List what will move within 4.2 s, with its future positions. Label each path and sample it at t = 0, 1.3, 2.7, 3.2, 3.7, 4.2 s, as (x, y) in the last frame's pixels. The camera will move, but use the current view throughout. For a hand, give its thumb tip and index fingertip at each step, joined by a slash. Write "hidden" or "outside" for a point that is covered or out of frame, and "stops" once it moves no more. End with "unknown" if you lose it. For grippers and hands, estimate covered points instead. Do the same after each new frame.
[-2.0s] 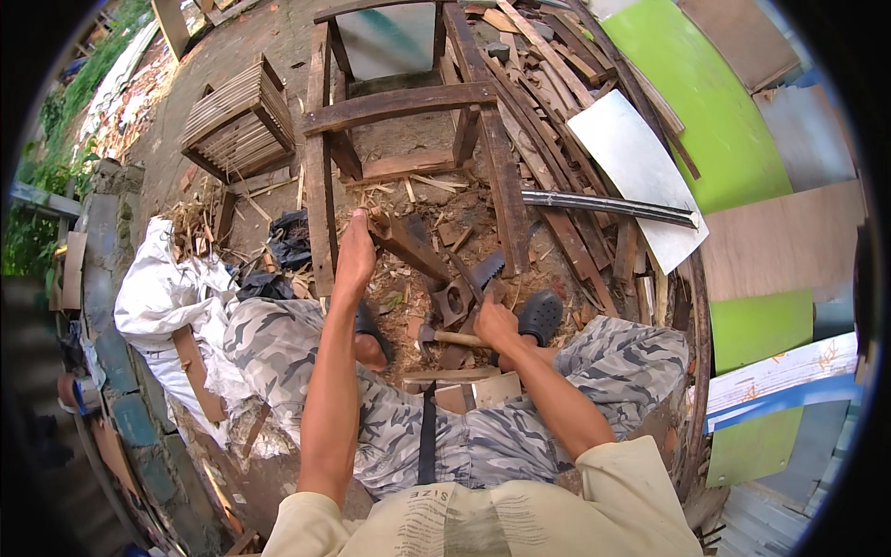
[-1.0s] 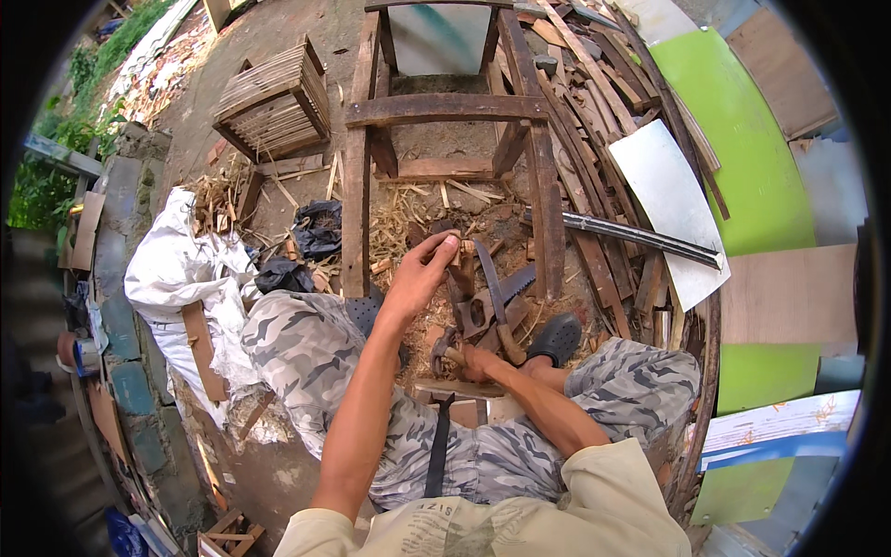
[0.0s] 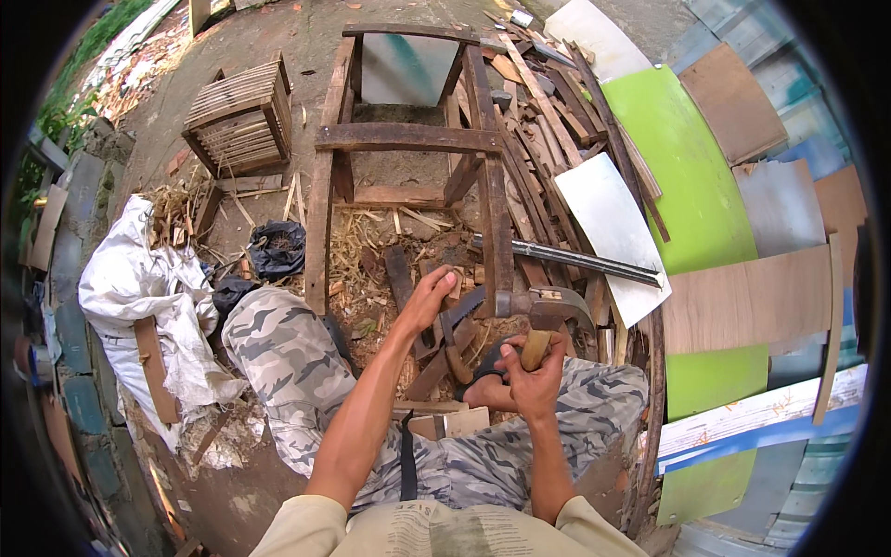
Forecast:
short brown wooden plank: (448, 297) (438, 308) (447, 319) stops
claw hammer with wooden handle: (536, 331) (538, 361) (519, 348) (527, 340) (549, 346) (522, 388)
left hand: (447, 272)/(456, 279) (435, 273)/(441, 292) (451, 283)/(453, 298) stops
right hand: (509, 347)/(527, 339) (495, 361)/(505, 350) (499, 371)/(510, 355) (506, 360)/(517, 348) (510, 357)/(523, 346) (496, 370)/(509, 361)

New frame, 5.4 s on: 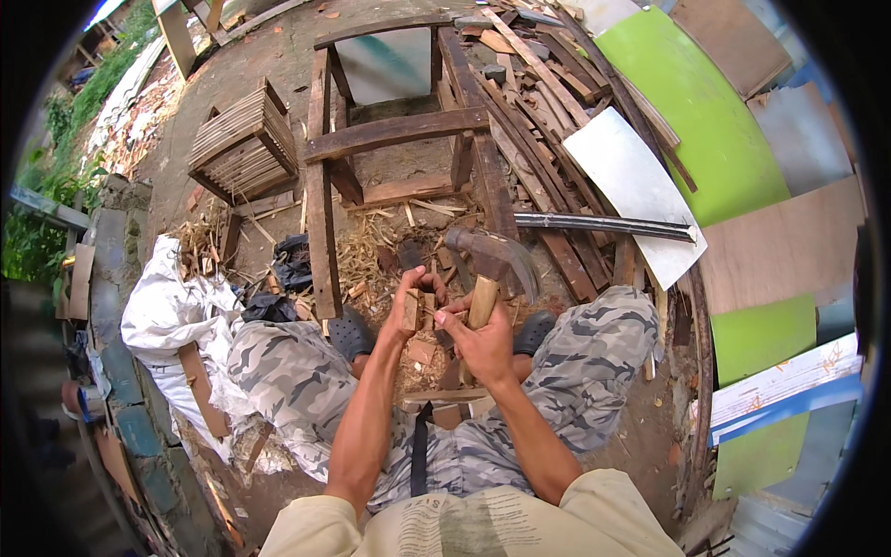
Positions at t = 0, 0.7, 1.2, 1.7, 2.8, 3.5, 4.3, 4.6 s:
short brown wooden plank: (418, 311) (408, 317) (427, 330) (456, 335) (428, 315) (336, 254) (440, 240) (450, 254)
claw hammer with wooden handle: (486, 290) (507, 290) (489, 297) (536, 276) (585, 294) (590, 284) (571, 282) (585, 240)
left hand: (419, 264)/(439, 297) (397, 253)/(415, 302) (453, 277)/(463, 303) (447, 270)/(484, 285) (473, 319)/(475, 267) (419, 224)/(396, 200) (500, 212)/(468, 220) (486, 219)/(472, 223)
right hand: (441, 313)/(462, 305) (468, 312)/(485, 298) (440, 334)/(461, 317) (481, 294)/(504, 284) (535, 288)/(554, 285) (563, 271)/(566, 277) (551, 285)/(556, 297) (567, 243)/(576, 250)

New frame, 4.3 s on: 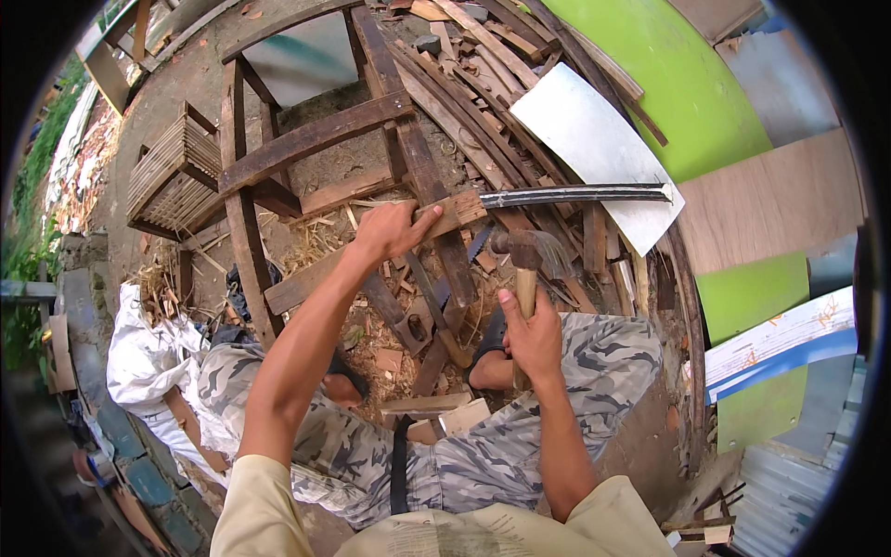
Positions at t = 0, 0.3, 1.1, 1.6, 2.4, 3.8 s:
short brown wooden plank: (376, 252) (389, 264) (372, 250) (371, 258) stops
claw hammer with wooden handle: (526, 283) (537, 234) (534, 250) (519, 222) (535, 216) (515, 243)
left hand: (436, 210)/(405, 222) (422, 220)/(410, 223) (441, 211)/(393, 237) stops
right hand: (502, 292)/(513, 301) (515, 242)/(528, 246) (513, 260)/(523, 267) (500, 227)/(513, 231) (508, 216)/(513, 225) (489, 242)/(499, 237)

